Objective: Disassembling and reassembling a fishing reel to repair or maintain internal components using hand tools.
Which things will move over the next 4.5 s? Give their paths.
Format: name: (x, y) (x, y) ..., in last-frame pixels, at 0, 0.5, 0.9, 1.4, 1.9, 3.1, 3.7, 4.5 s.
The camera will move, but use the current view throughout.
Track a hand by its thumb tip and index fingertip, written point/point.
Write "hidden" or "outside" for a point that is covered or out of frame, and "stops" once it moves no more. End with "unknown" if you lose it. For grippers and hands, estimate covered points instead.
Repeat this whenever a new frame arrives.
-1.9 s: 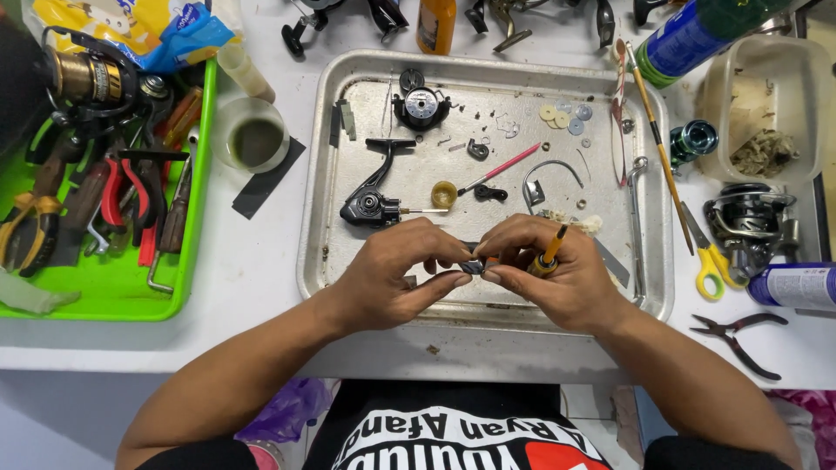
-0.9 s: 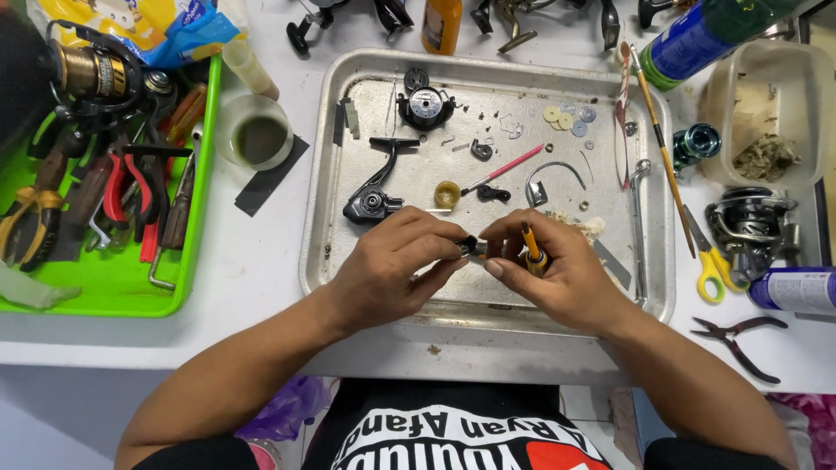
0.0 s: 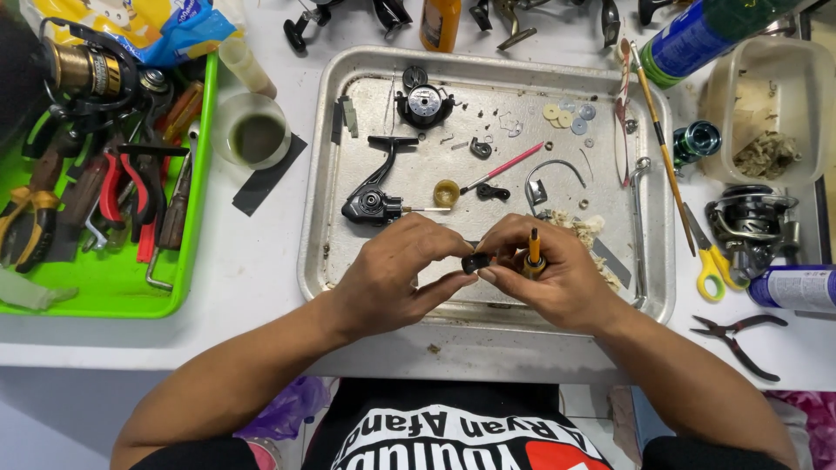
yellow screwdriver: (533, 256) (531, 255) (524, 257) (531, 253) (692, 169) (784, 145) (696, 139) (640, 160)
small black reel cap: (474, 262) (473, 256) (476, 255) (475, 260) (605, 169) (669, 140) (609, 140) (574, 166)
crumpled dirty tissue: (587, 235) (587, 235) (587, 235) (587, 235) (587, 235) hidden (628, 304) (600, 325)
left hand: (472, 273)/(476, 250) (472, 270)/(472, 255) (472, 271)/(469, 266) (474, 278)/(476, 250) (473, 246)/(466, 224) (608, 318)/(621, 298) (591, 343)/(614, 337) (392, 241)/(395, 199)
right hand: (483, 269)/(479, 251) (482, 264)/(479, 249) (486, 260)/(479, 260) (480, 271)/(480, 250) (609, 187)/(621, 164) (670, 156)/(694, 131) (610, 154)/(625, 136) (575, 179)/(582, 164)

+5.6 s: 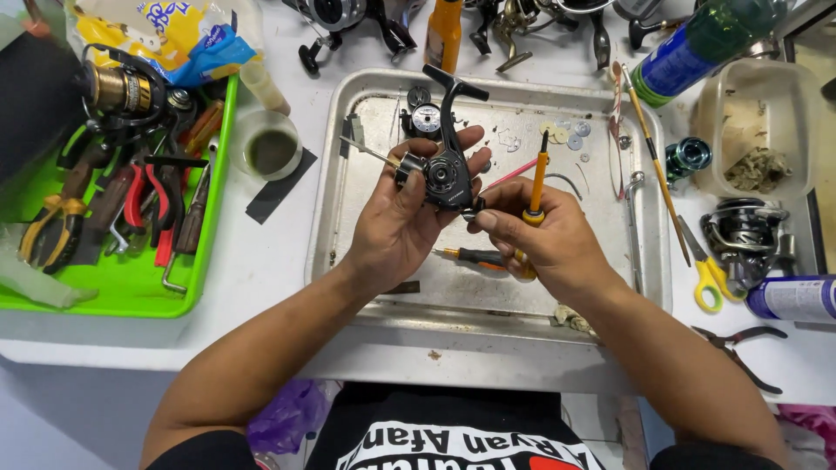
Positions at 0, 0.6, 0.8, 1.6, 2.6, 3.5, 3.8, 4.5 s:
black fishing reel body: (444, 172) (449, 189) (448, 190) (399, 161) (396, 162) (405, 169) stops
yellow screwdriver: (536, 202) (530, 212) (531, 216) (490, 212) (486, 214) (507, 226) (491, 221) (491, 218)
left hand: (417, 176)/(433, 154) (444, 227)/(445, 175) (462, 235)/(447, 177) (416, 196)/(401, 145) (419, 192)/(398, 146) (431, 203)/(402, 148) stops
right hand: (481, 218)/(481, 211) (477, 223)/(476, 222) (478, 228)/(480, 230) (508, 234)/(495, 204) (499, 220)/(493, 201) (496, 239)/(513, 209) (503, 223)/(495, 217) (500, 226)/(499, 215)

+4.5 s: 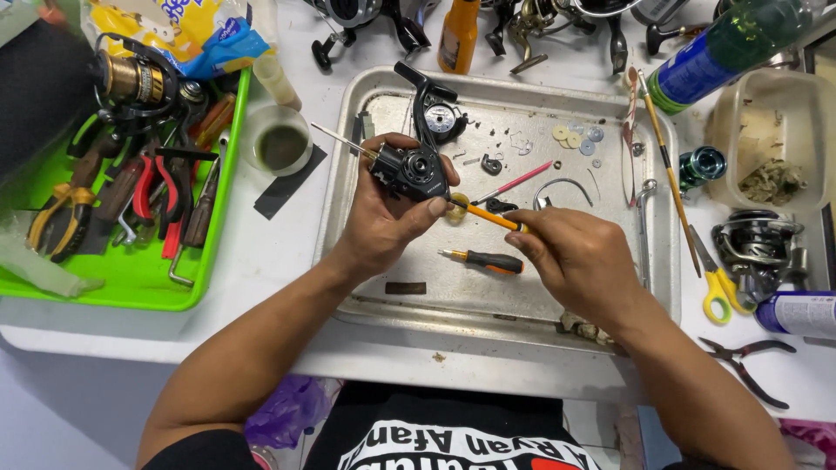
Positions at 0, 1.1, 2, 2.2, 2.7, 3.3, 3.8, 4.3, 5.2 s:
black fishing reel body: (415, 167) (412, 165) (410, 166) (411, 166) (413, 167) (412, 167) (411, 172) (424, 188) (453, 245)
yellow screwdriver: (499, 221) (514, 226) (513, 227) (502, 228) (511, 238) (512, 233) (498, 233) (546, 228) (538, 255)
left hand: (441, 206)/(413, 144) (432, 201)/(410, 139) (415, 191)/(405, 138) (418, 193)/(409, 141) (420, 194)/(410, 139) (419, 195)/(408, 144) (423, 203)/(409, 147) (441, 216)/(434, 176) (468, 269)/(468, 221)
right hand: (508, 229)/(507, 217) (505, 241)/(517, 217) (511, 239)/(517, 223) (510, 239)/(506, 230) (501, 269)/(509, 223) (504, 249)/(508, 225) (506, 253)/(504, 247) (542, 246)/(552, 232) (501, 246)/(507, 232)

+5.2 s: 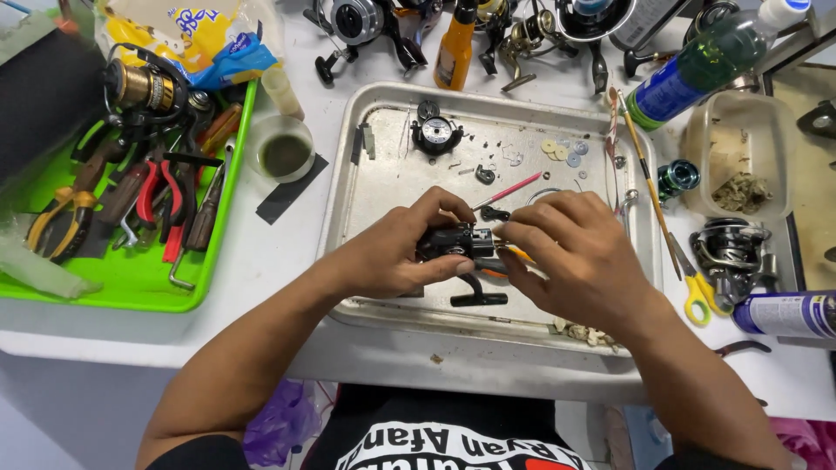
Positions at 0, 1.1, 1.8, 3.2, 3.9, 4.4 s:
left hand: (468, 267)/(467, 222) (467, 251)/(472, 219) (466, 250)/(472, 218) (461, 251)/(461, 199) (466, 259)/(471, 220) (467, 260)/(473, 220)
right hand: (498, 246)/(504, 232) (499, 241)/(501, 246) (497, 246)/(497, 248) (500, 243)/(494, 247) (505, 236)/(497, 252) (508, 235)/(499, 271)

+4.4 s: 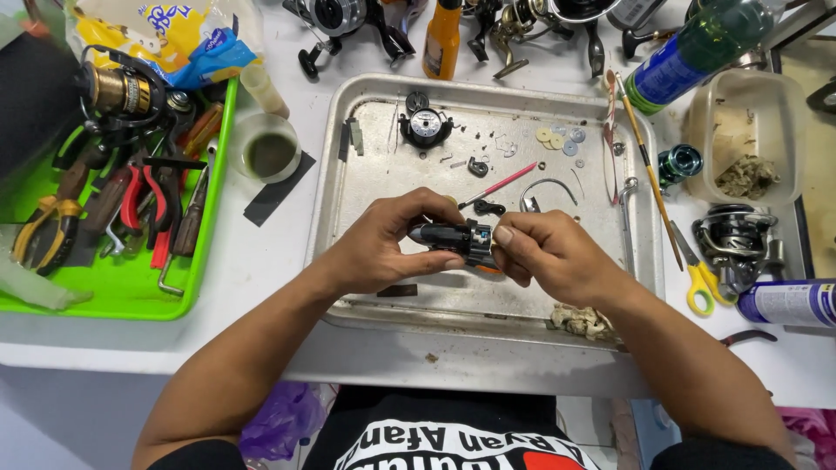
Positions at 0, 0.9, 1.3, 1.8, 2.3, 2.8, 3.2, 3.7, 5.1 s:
right hand: (501, 233)/(493, 269) (496, 235)/(497, 255) (491, 243)/(494, 242) (496, 233)/(494, 251) (499, 229)/(491, 254) (498, 230)/(494, 255) (494, 241)/(491, 243) stops

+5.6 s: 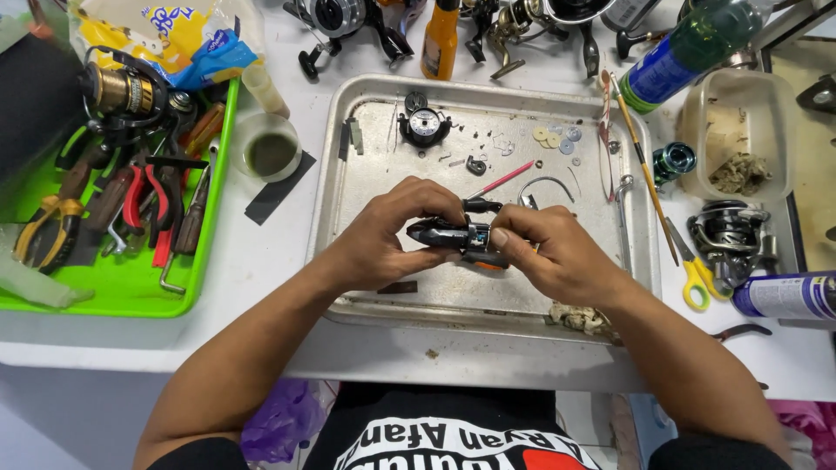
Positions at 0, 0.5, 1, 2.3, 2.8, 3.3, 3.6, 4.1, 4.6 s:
black fishing reel body: (449, 236) (412, 188) (409, 224) (423, 282) (421, 267) (395, 208) (433, 274) (422, 284) (395, 218)
crumpled dirty tissue: (580, 319) (580, 319) (631, 260) (451, 230) (465, 209) (535, 293) stops
torn scrap of dirty tissue: hidden hidden hidden hidden (431, 203) (380, 153) (440, 209) (538, 240) hidden
left hand: (456, 252)/(465, 218) (410, 194)/(407, 136) (388, 173)/(435, 175) (420, 205)/(488, 217) (434, 201)/(469, 195) (378, 145)/(418, 144) (450, 208)/(493, 219) (436, 229)/(467, 182) (392, 157)/(420, 124)
right hand: (496, 232)/(498, 253) (597, 305)/(627, 305) (651, 273)/(658, 260) (455, 219)/(446, 211) (508, 192)/(505, 188) (674, 196)/(671, 197) (564, 211)/(554, 187) (536, 254)/(523, 228) (672, 204)/(674, 201)

